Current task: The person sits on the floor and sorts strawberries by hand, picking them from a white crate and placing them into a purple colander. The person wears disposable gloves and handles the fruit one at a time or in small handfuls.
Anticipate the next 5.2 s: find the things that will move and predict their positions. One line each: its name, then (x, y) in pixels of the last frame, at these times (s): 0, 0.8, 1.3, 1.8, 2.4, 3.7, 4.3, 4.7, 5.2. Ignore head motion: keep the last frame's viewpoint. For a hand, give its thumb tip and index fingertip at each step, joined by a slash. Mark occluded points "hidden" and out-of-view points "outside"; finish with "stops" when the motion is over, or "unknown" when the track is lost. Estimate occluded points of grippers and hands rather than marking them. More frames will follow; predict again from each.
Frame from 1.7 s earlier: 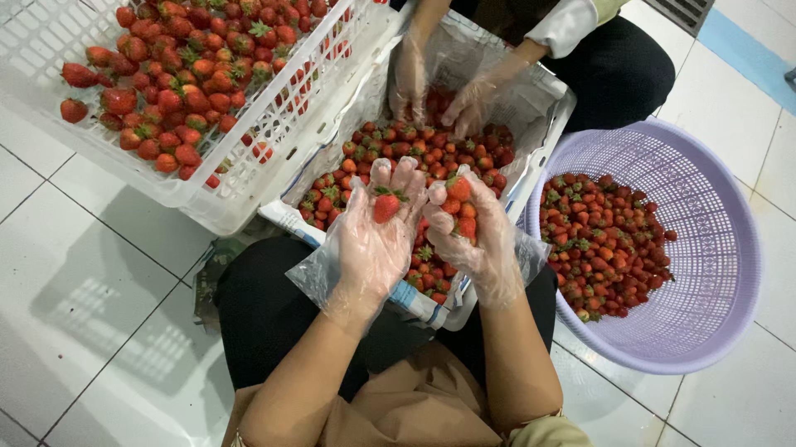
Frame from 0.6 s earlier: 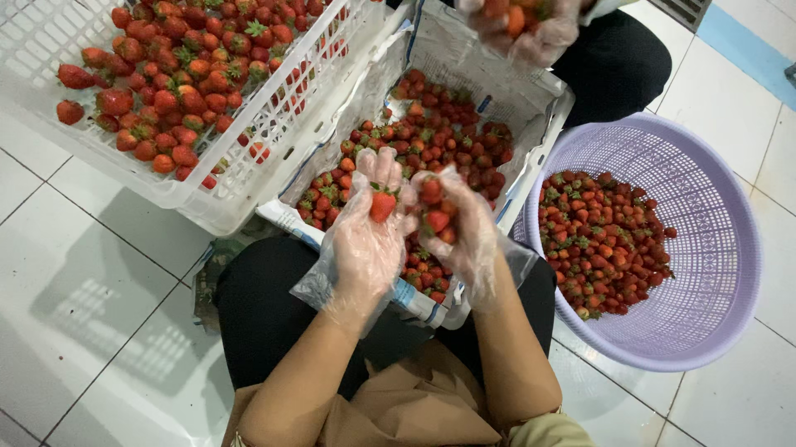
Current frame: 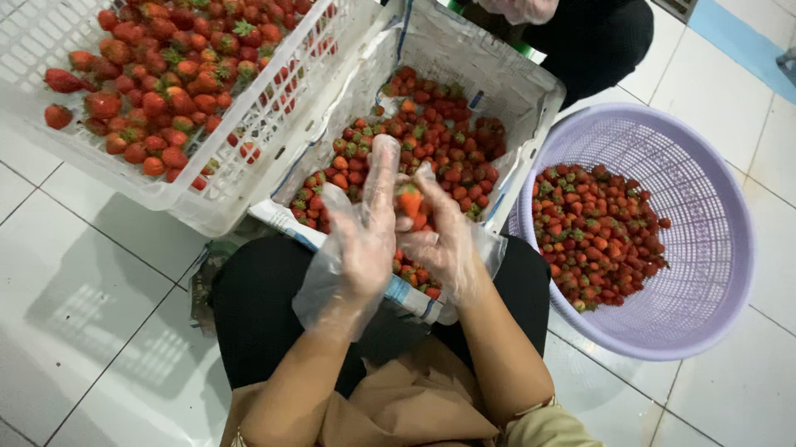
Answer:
left hand: (325, 203)/(385, 144) (228, 211)/(277, 150) (251, 207)/(296, 157) (244, 209)/(282, 162) (218, 227)/(259, 179) (274, 192)/(306, 153) (359, 176)/(382, 163) (377, 171)/(395, 162) (358, 180)/(378, 164)
right hand: (428, 169)/(403, 183) (527, 113)/(485, 102) (378, 239)/(401, 196) (370, 222)/(398, 183) (373, 255)/(400, 211) (400, 246)/(407, 220) (423, 177)/(415, 157) (440, 177)/(427, 194) (478, 173)/(460, 165)

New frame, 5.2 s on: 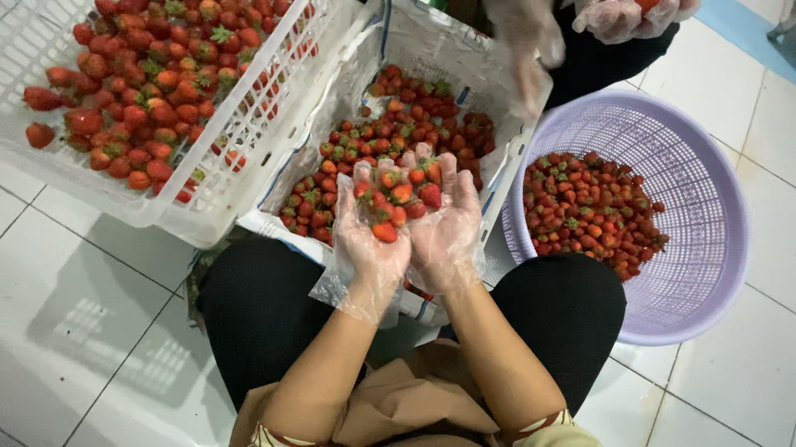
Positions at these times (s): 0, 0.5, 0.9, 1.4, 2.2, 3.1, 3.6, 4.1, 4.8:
large handful of strawberries: (397, 199) (398, 201) (393, 208) (381, 190) (383, 215) (355, 207) (354, 205) (355, 212) (358, 214)
strawberry with large green leaves: hidden hidden hidden hidden (446, 180) (471, 182) (462, 186) (453, 190) (504, 266)
left hand: (341, 184)/(361, 166) (336, 181)/(362, 163) (348, 191)/(375, 174) (361, 197)/(386, 186) (349, 182)/(372, 180) (317, 172)/(341, 175) (316, 171)/(342, 169) (320, 179)/(344, 176) (323, 179)/(347, 182)
right hand: (466, 173)/(446, 165) (478, 172)/(458, 153) (433, 176)/(417, 152) (361, 206)/(355, 198) (461, 175)/(462, 165) (490, 171)/(468, 162) (436, 194)/(432, 181) (471, 160)/(445, 175) (531, 278)/(502, 235)

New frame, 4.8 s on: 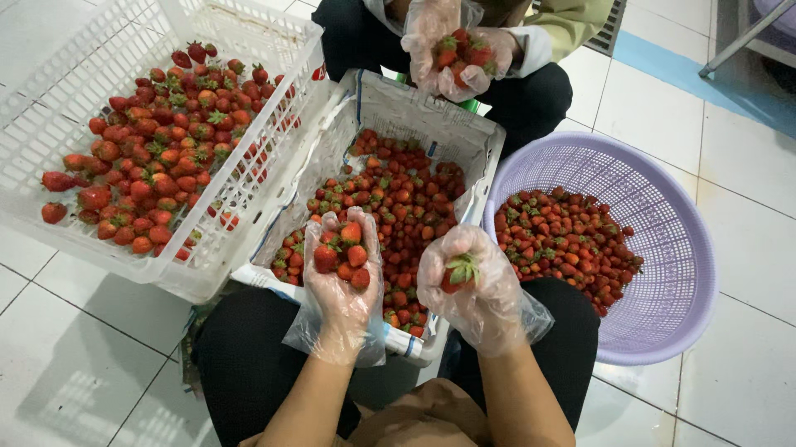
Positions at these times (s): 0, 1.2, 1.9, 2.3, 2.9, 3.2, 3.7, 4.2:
strawberry with large green leaves: (458, 273) (386, 263) (442, 269) (445, 248) (469, 259) (448, 230) hidden hidden
round red strawberry: hidden hidden (424, 281) (433, 230) (427, 250) (443, 214) hidden hidden
right hand: (480, 279)/(454, 248) (357, 275)/(357, 260) (439, 304)/(410, 268) (454, 211)/(434, 237) (413, 266)/(451, 237) (455, 204)/(445, 201) (335, 125)/(336, 79) (365, 251)/(374, 235)

